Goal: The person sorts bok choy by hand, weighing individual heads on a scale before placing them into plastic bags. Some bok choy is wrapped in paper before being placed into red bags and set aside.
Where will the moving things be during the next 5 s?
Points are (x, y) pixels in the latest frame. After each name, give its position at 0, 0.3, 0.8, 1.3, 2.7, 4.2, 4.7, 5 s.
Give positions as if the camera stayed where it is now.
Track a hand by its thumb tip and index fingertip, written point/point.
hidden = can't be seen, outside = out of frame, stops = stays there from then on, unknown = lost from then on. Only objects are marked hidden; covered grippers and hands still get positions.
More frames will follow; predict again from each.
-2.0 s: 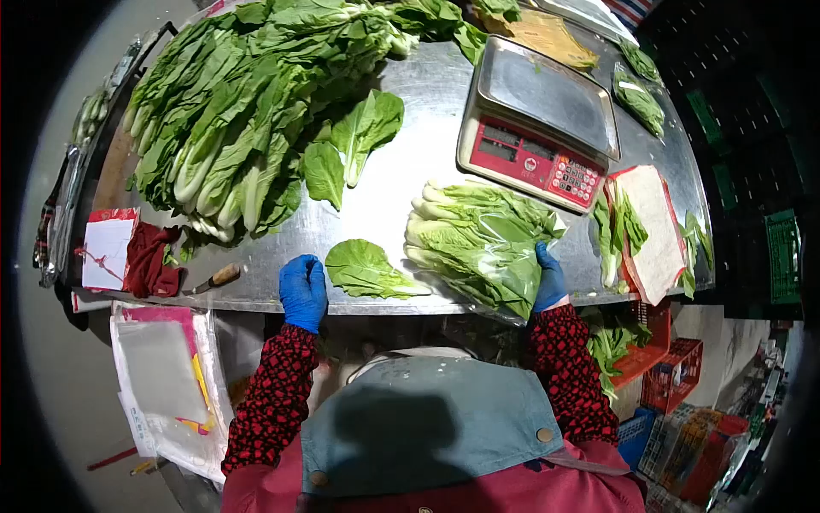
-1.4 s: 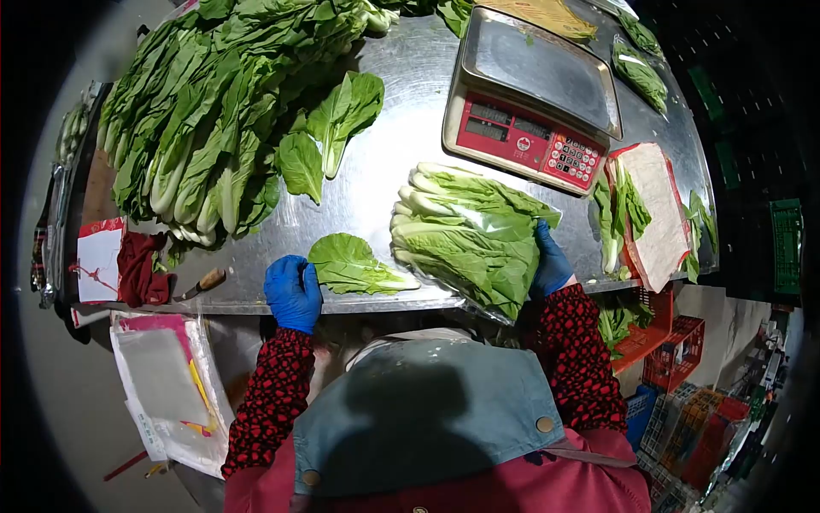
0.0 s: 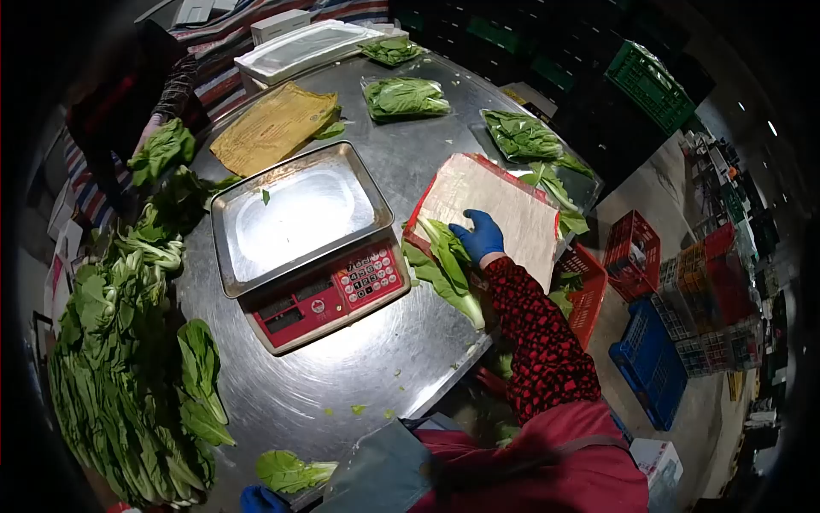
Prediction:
small leafy bok choy piece: (448, 250) (448, 251) (449, 261) (471, 241) (346, 179) stops
bok choy head: hidden hidden hidden hidden (129, 443) (188, 441) (184, 433) (180, 441)
left hand: (263, 487)/(260, 489) (263, 489)/(256, 490) (262, 491)/(259, 492) (260, 497)/(255, 496) (174, 474)/(171, 483) (227, 449)/(229, 430) (241, 466)/(234, 447) (233, 468)/(229, 449)
right hand: (451, 227)/(464, 216) (446, 278)/(456, 251) (460, 282)/(464, 265) (446, 203)/(453, 198) (172, 455)/(178, 467) (266, 483)/(249, 474) (276, 462)/(251, 426) (256, 452)/(246, 436)

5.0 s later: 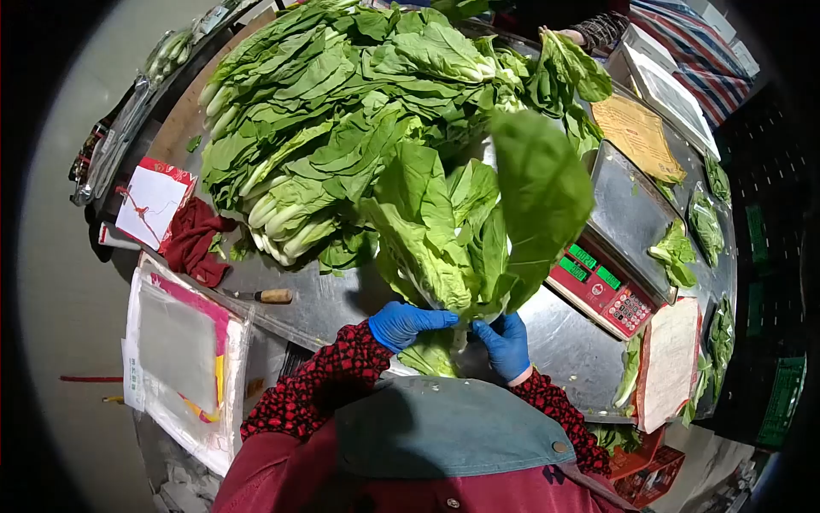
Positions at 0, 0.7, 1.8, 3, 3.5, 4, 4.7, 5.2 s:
bok choy head: (429, 237) (440, 231) (647, 219) stops
bok choy head: (463, 203) (463, 203) (463, 203) (433, 211) (642, 227) (621, 197) stops
large bok choy leaf: (538, 205) (509, 256) stops
left hand: (451, 316)/(461, 297) (466, 306)/(462, 282) (445, 287)/(443, 255) (450, 302)/(458, 281) (480, 298)/(489, 264) (477, 291)/(487, 270) (397, 255)/(399, 240) (163, 90)/(173, 91)
right hand: (473, 324)/(480, 304) (476, 345)/(506, 290) (521, 294)/(565, 239) (448, 310)/(460, 280) (582, 251)/(578, 253) (652, 248)/(657, 244) (572, 276)/(581, 247) (205, 171)/(214, 147)

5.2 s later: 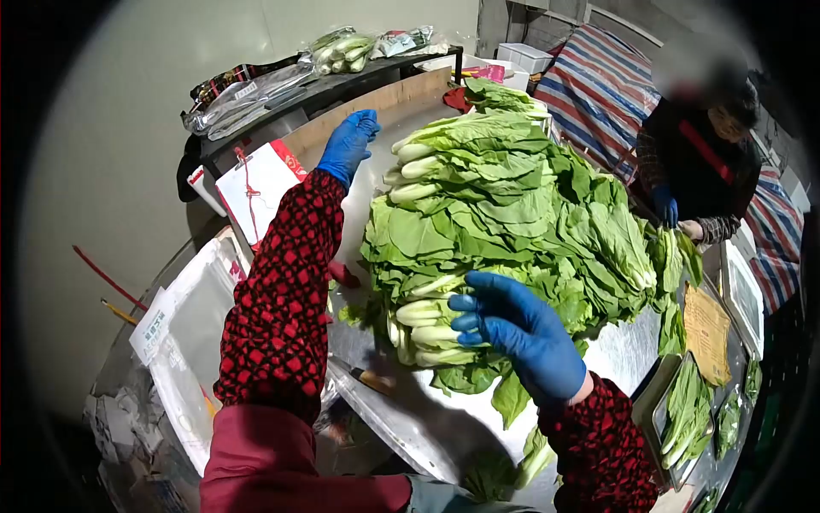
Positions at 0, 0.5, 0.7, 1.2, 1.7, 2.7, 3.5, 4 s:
bunch of bok choy: (468, 160) (465, 158) (487, 159) (599, 314) (580, 405) stops
broad-leaved bok choy head: hidden hidden hidden (481, 233) (431, 388) stops
bok choy head: hidden hidden hidden hidden hidden (550, 354) (541, 409) (692, 410)
left hand: (374, 112)/(376, 117) (433, 114)/(445, 139) (445, 140)/(446, 130) (543, 366)/(543, 314) (483, 235)/(487, 223) (546, 427)/(549, 392) (556, 475)/(569, 419) (653, 484)/(670, 449)
right hand: (485, 325)/(471, 276) (460, 158)/(445, 171) (471, 163)/(440, 165) (592, 387)/(562, 355) (580, 460)/(601, 444) (543, 437)/(555, 427) (553, 511)/(575, 490) (625, 481)/(661, 460)

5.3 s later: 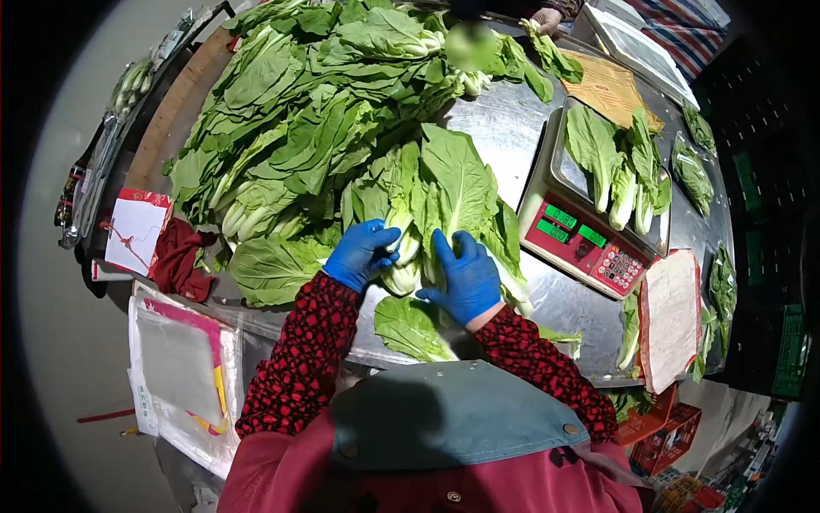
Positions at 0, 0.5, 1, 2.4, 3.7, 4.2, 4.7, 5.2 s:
bok choy head: (404, 205) (426, 236) (333, 207) (412, 222) (477, 223) (423, 246) (419, 227) (402, 232)
pale bok choy stalk with leaf: (459, 192) (511, 186) (474, 208) hidden hidden hidden hidden hidden
left hand: (394, 230)/(395, 234) (426, 291)/(426, 262) (391, 284)/(397, 270) (420, 268)/(435, 258) (469, 313)/(459, 266) (434, 280)/(440, 263) (436, 272)/(439, 258) (429, 252)/(434, 245)
right hand: (428, 289)/(444, 234) (516, 260)/(522, 237) (441, 278)/(444, 240) (454, 314)/(456, 290) (510, 277)/(480, 261) (446, 290)/(433, 279) (460, 297)/(470, 297) (462, 310)/(472, 305)

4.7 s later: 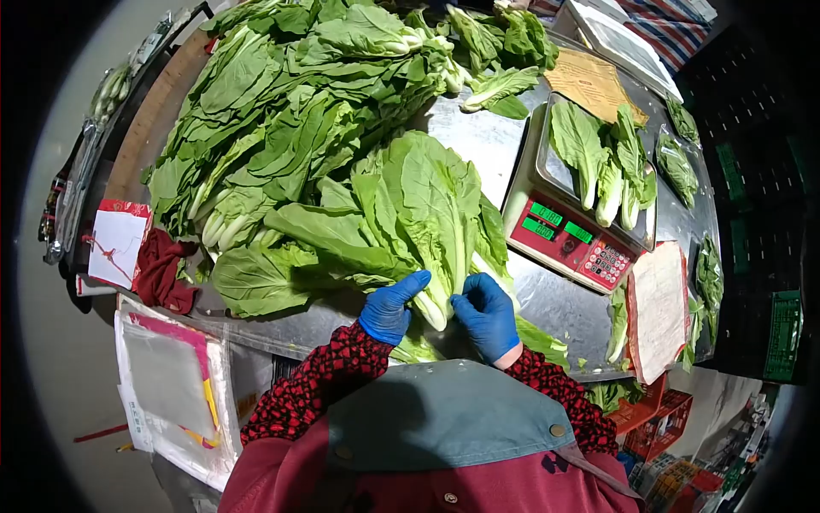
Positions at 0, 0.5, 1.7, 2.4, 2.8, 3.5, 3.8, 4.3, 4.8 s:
bok choy head: (404, 231) (386, 237) (587, 148) (576, 149) stops
round bok choy leaf with stem: hidden (480, 230) (607, 296) (558, 280) stops
bok choy head: hidden hidden hidden (478, 272) (478, 272) (458, 226) (508, 204) (457, 216) (461, 230)
left hand: (422, 277)/(424, 262) (414, 256)/(419, 249) (598, 151)/(563, 133) (565, 128)/(535, 108) (542, 148)/(534, 140) (467, 257)/(446, 237) (514, 303)/(504, 263) (511, 289)/(500, 272) (515, 308)/(517, 257)
right hand: (448, 301)/(457, 300) (451, 315)/(460, 310) (597, 352)/(604, 344) (632, 351)/(645, 344) (652, 339)/(647, 344) (620, 320)/(625, 315) (532, 327)/(530, 300) (502, 314)/(515, 297) (503, 314)/(508, 294)

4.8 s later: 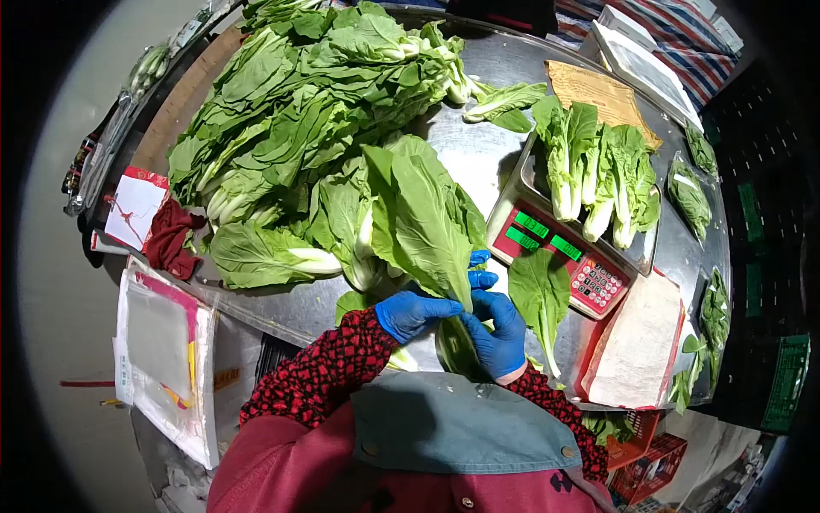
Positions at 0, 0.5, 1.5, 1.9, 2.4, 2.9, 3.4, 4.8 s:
bok choy head: (425, 224) (462, 210) (434, 216) (439, 221) (530, 242) (562, 297) (593, 193) (614, 167)
left hand: (465, 305)/(482, 258) (484, 293)/(487, 275) (474, 282)/(467, 260) (482, 293)/(473, 274) (472, 318)/(476, 279) (465, 329)/(496, 301) (544, 266)/(540, 226) (505, 223)/(512, 217)
right hand: (465, 317)/(471, 296) (470, 314)/(472, 293) (480, 300)/(484, 283) (486, 295)/(484, 288) (493, 300)/(474, 289) (485, 305)/(474, 297) (510, 286)/(513, 271) (603, 347)/(621, 349)

